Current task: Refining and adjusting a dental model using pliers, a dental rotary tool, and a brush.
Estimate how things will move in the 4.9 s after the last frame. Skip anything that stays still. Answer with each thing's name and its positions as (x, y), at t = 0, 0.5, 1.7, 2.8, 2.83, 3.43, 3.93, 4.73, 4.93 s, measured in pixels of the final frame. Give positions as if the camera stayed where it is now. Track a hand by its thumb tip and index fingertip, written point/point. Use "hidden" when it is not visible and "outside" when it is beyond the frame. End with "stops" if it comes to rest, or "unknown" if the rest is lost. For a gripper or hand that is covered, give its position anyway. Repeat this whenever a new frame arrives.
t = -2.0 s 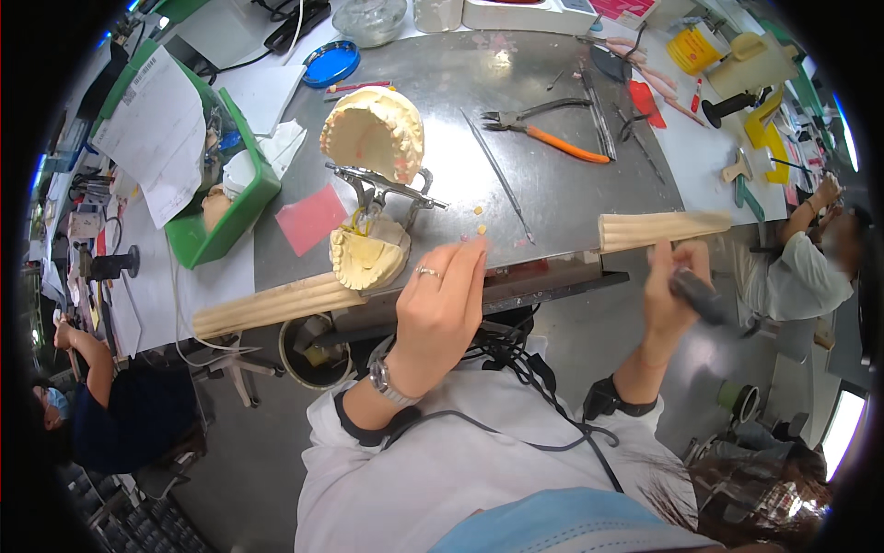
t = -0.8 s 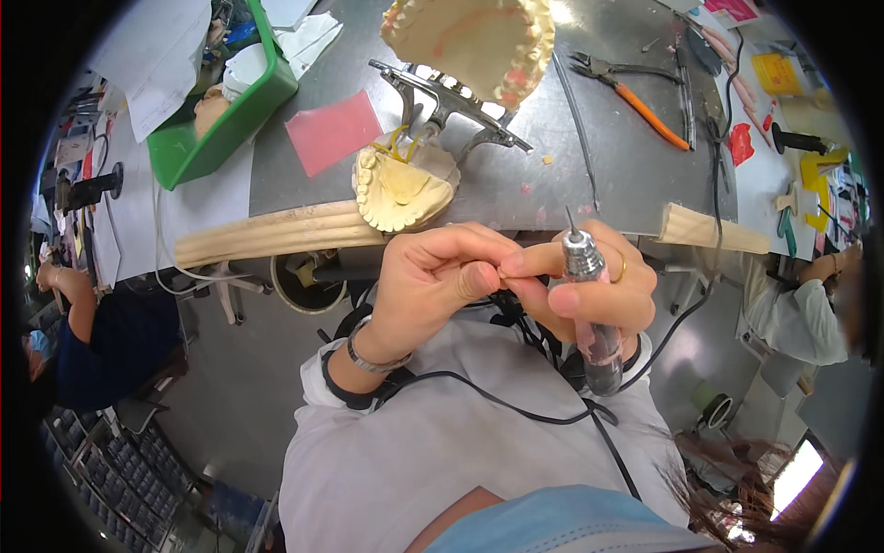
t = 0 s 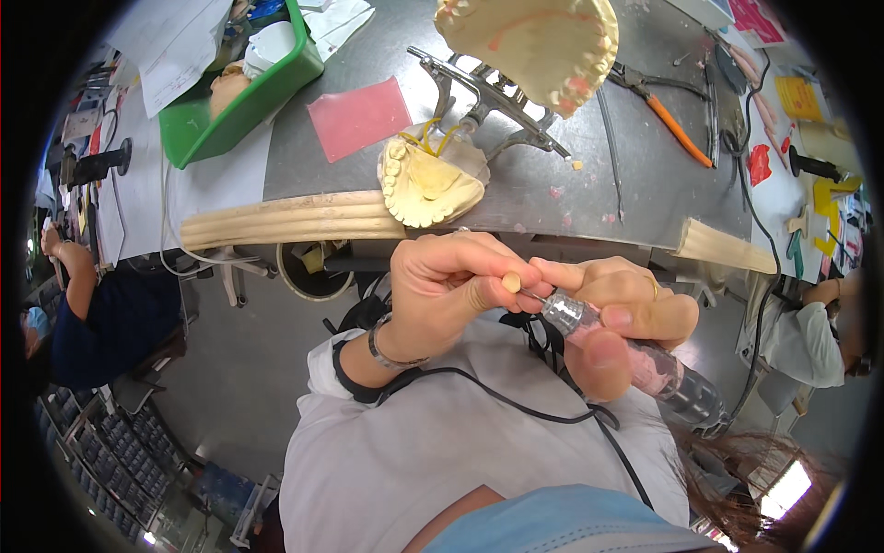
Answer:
pink and black dental rotary tool: (641, 364) (642, 374) (643, 381) (636, 377) (636, 377) (630, 374) (660, 358) (617, 340) (623, 334)
small artificial tooth: (511, 282) (511, 293) (515, 304) (508, 296) (507, 296) (505, 293) (499, 303) stops
thin metal bur: (533, 294) (532, 308) (534, 317) (524, 307) (524, 307) (518, 302) (535, 273) (563, 222) (588, 216)
left hand: (503, 290)/(520, 278) (504, 297)/(517, 288) (515, 306)/(523, 304) (507, 303)/(520, 292) (506, 304)/(520, 291) (503, 303)/(516, 284) (494, 291)/(502, 288) (505, 326)/(522, 310) (491, 314)/(514, 300)
right hand: (575, 346)/(613, 319) (579, 344)/(615, 324) (582, 346)/(612, 334) (566, 334)/(603, 323) (566, 334)/(602, 323) (557, 325)/(592, 318) (623, 394)/(660, 305) (509, 334)/(561, 304) (524, 350)/(571, 293)

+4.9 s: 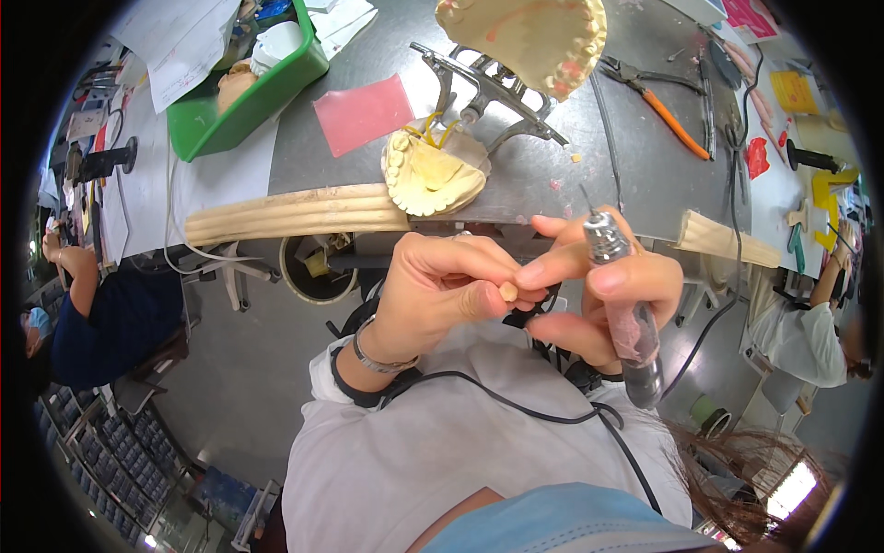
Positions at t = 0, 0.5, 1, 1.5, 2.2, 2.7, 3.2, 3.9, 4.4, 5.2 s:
pink and black dental rotary tool: (627, 315) (642, 369) (635, 373) (634, 372) (632, 369) (630, 371) (624, 371) (653, 330) (628, 236) (652, 294)
small artificial tooth: (507, 292) (504, 303) (501, 307) (496, 306) (495, 302) (495, 300) (495, 298) (532, 280) (592, 146) (595, 139)
thin metal bur: (587, 199) (534, 311) (519, 318) (514, 315) (514, 313) (512, 309) (509, 306) (626, 234) (633, 212) (640, 182)
left hand: (494, 300)/(517, 288) (509, 316)/(516, 286) (513, 331)/(514, 294) (509, 333)/(511, 297) (506, 320)/(509, 294) unknown
right hand: (528, 336)/(573, 274) (590, 375)/(625, 332) (552, 346)/(592, 330) (550, 348)/(590, 329) (544, 347)/(583, 326) (539, 345)/(579, 325) (537, 341)/(573, 325) (578, 363)/(616, 299) (590, 161)/(613, 134) (571, 246)/(617, 233)

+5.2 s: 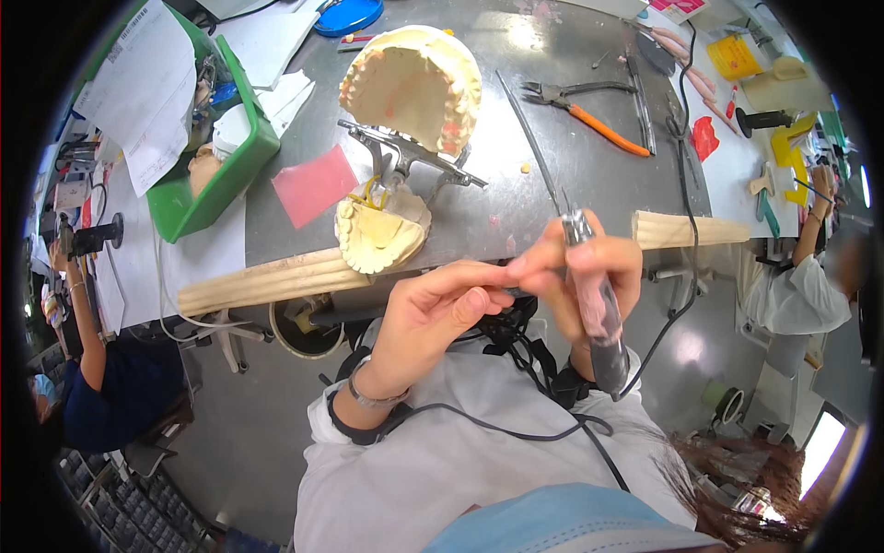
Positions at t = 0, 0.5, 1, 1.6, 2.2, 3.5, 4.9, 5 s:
pink and black dental rotary tool: (597, 304) (565, 346) (590, 368) (594, 374) (594, 373) (581, 371) (590, 358) (594, 360)
small artificial tooth: hidden hidden (458, 327) (457, 336) (453, 337) (452, 331) (440, 326) (439, 329)
thin metal bur: (566, 200) (541, 258) (479, 331) (478, 343) (475, 343) (464, 336) hidden hidden
left hand: (487, 295)/(507, 273) (473, 317)/(491, 298) (456, 334)/(465, 315) (462, 344)/(467, 326) (463, 350)/(462, 330) (456, 343)/(459, 323) (439, 337)/(456, 319) (438, 337)/(458, 319)
right hand: (513, 274)/(548, 255) (498, 330)/(527, 317) (529, 373)/(552, 333) (516, 360)/(542, 342) (513, 361)/(542, 344) (503, 352)/(526, 334) (553, 387)/(535, 325) (558, 387)/(539, 316)

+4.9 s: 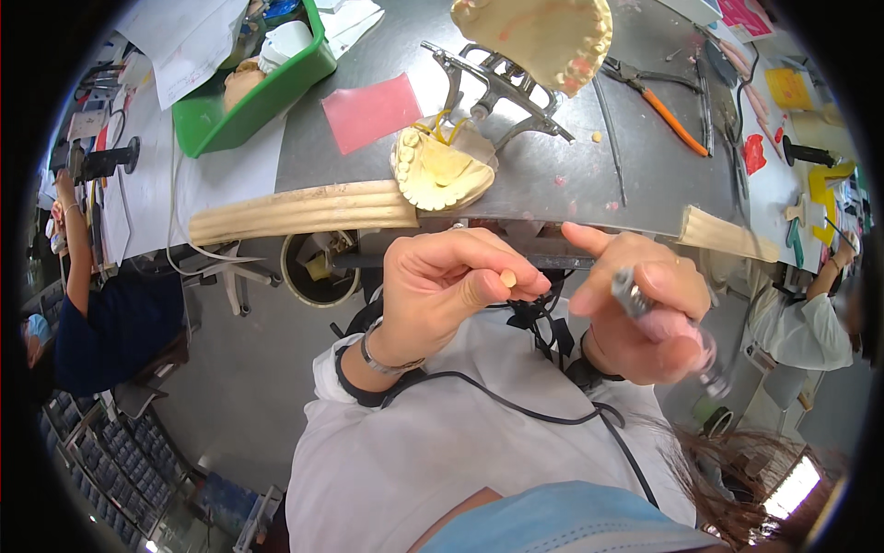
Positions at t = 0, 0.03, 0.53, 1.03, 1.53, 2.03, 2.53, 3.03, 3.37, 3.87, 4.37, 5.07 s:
pink and black dental rotary tool: (670, 332) (672, 335) (647, 369) (644, 365) (640, 367) (640, 368) (633, 368) (630, 359) (691, 362) (738, 309) (614, 263) (658, 238)
small artificial tooth: (508, 278) (507, 280) (505, 291) (504, 287) (506, 287) (506, 286) (500, 284) (501, 282) (521, 285) (558, 207) (580, 156) (580, 156)
thin metal bur: hidden hidden (533, 306) (525, 299) (524, 298) (522, 296) (513, 292) (510, 289) (600, 302) hidden hidden (707, 195)
left hand: (503, 290)/(521, 274) (503, 289)/(523, 274) (502, 294)/(512, 287) (508, 299)/(514, 285) (512, 298)/(513, 284) (512, 295)/(516, 281) (504, 293)/(513, 280) (504, 291)/(515, 277) (522, 291)/(525, 273) (545, 188)/(579, 148) (632, 279)/(640, 253) (619, 282)/(610, 273)
right hand: (625, 359)/(622, 288) (630, 359)/(626, 281) (580, 346)/(610, 319) (565, 337)/(606, 309) (557, 346)/(599, 309) (553, 327)/(591, 311) (548, 316)/(583, 307) (548, 316)/(578, 305) (638, 318)/(665, 307) (704, 260)/(702, 267) (654, 244)/(635, 286) (683, 280)/(662, 259)

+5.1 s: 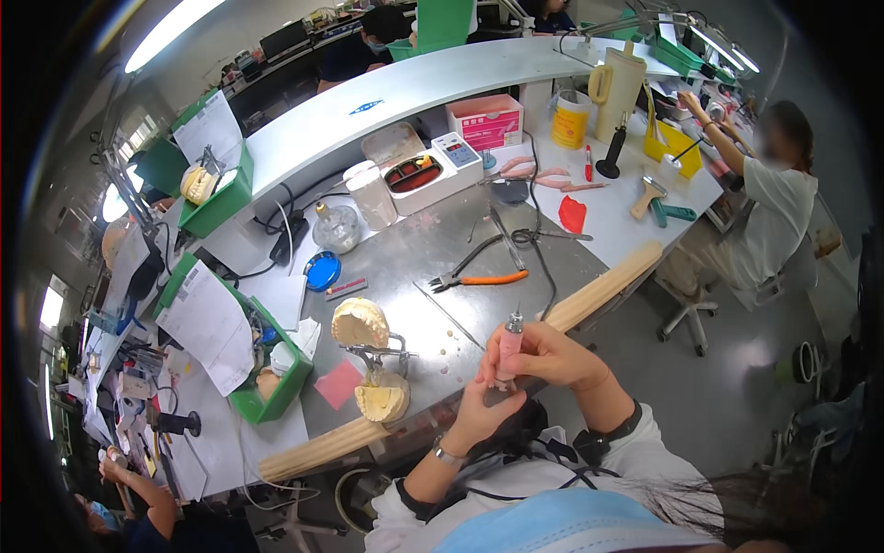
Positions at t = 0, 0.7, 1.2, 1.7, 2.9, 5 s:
pink and black dental rotary tool: (508, 355) (496, 363) (485, 354) (492, 357) (489, 363) (518, 374)
thin metal bur: (518, 306) (508, 316) (488, 176) hidden hidden hidden
left hand: (525, 394)/(517, 393) (507, 375)/(496, 367) (503, 375)/(491, 384) (508, 379)/(493, 388) (511, 383)/(500, 384) (537, 432)/(532, 410)
right hand: (505, 370)/(496, 369) (482, 364)/(484, 361) (501, 180)/(499, 183) (486, 146)/(486, 145) (478, 237)/(472, 230) (478, 394)/(495, 385)

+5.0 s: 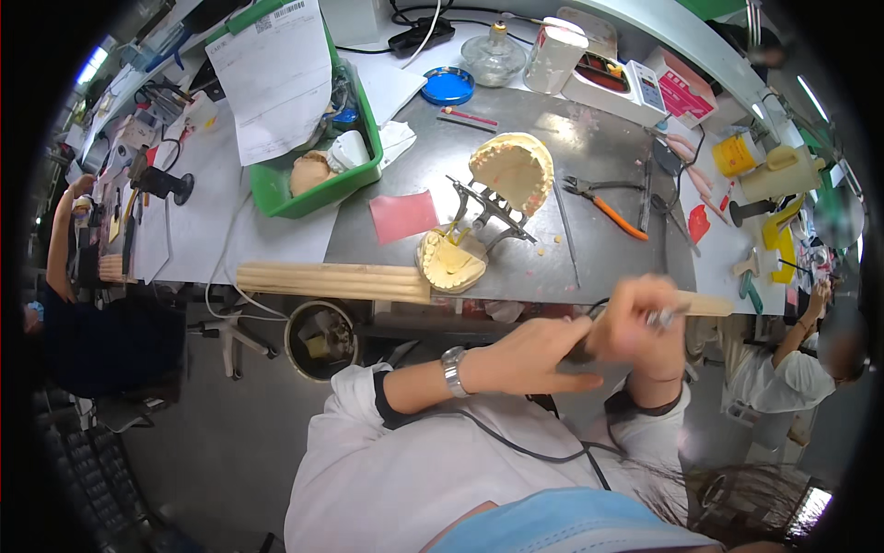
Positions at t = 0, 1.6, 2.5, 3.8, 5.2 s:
pink and black dental rotary tool: (617, 335) (644, 202) stops
pink wax sheet: (403, 216) (403, 216) (411, 212) (299, 200) (315, 163)
small pink wax piece: hidden hidden hidden (666, 269) (635, 249)
left hand: (580, 394)/(588, 369) (371, 258)/(376, 241) (409, 226)/(376, 206) (266, 144)/(285, 176) (463, 318)/(425, 222)
right hand: (611, 342)/(620, 340) (753, 222)/(752, 227) (582, 252)/(585, 241) (661, 248)/(657, 243) (813, 262)/(810, 268)

